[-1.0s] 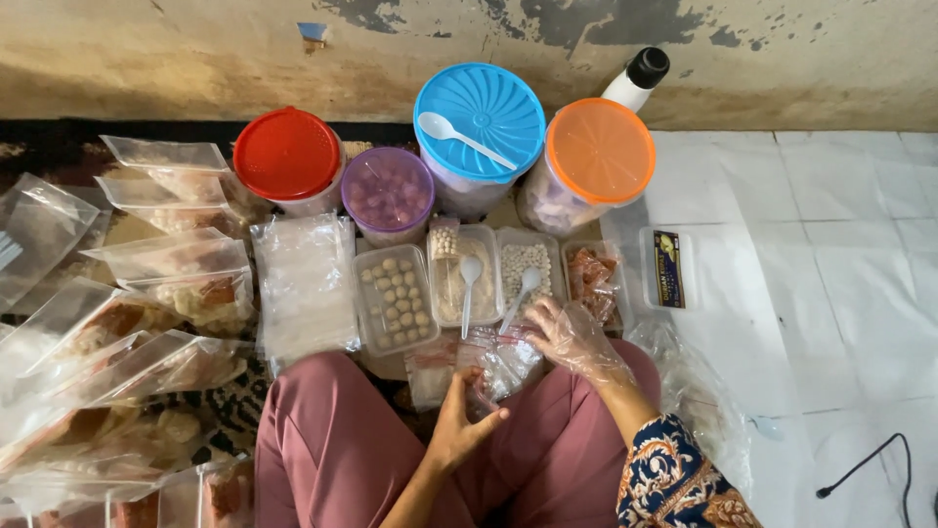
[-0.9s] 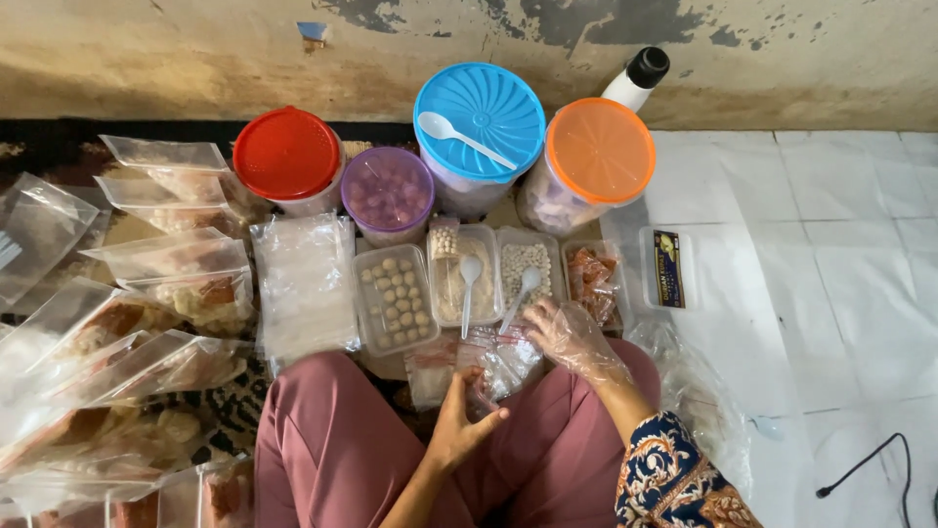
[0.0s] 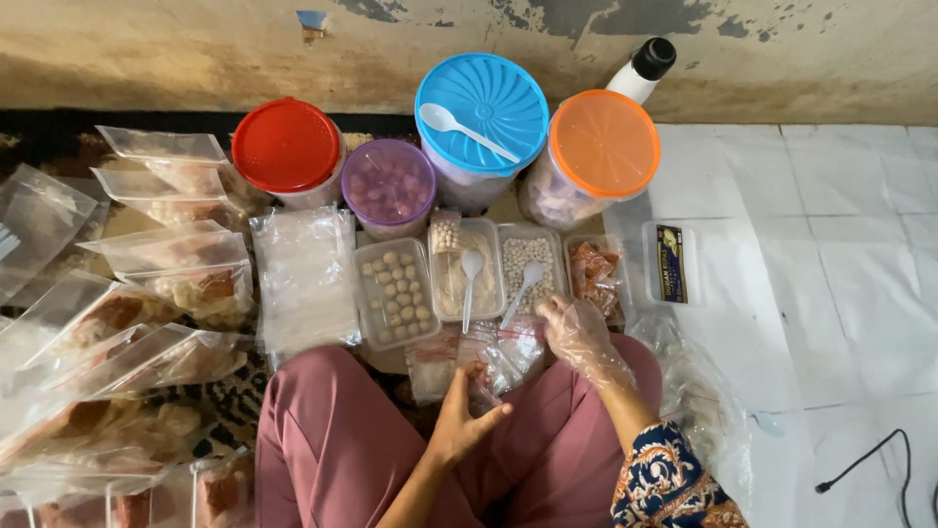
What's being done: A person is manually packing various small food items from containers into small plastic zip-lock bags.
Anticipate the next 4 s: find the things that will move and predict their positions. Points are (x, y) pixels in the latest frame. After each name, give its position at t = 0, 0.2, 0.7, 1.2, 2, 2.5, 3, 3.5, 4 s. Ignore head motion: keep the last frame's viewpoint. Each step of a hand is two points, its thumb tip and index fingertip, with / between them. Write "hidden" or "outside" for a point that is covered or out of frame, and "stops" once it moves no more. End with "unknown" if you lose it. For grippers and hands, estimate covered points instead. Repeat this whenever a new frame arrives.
small clear zip-lock bag: (488, 377) (487, 378) (486, 416) (492, 431) (458, 399) (387, 334) (379, 306) stops
round purple lid: (388, 180) (388, 180) (388, 180) (388, 180) (388, 180) (388, 180) (388, 180) (380, 167) (401, 99)
left hand: (509, 404)/(485, 367) (509, 403)/(483, 366) (512, 430)/(487, 389) (511, 454)/(493, 402) (490, 426)/(466, 367) (419, 348)/(388, 301) (403, 315)/(371, 285) stops
right hand: (555, 321)/(541, 307) (553, 323)/(539, 317) (510, 422)/(488, 406) (492, 443)/(488, 437) (460, 409)/(466, 381) (391, 345)/(388, 316) (375, 237)/(373, 201) (365, 211)/(374, 195) (396, 161)/(424, 156)

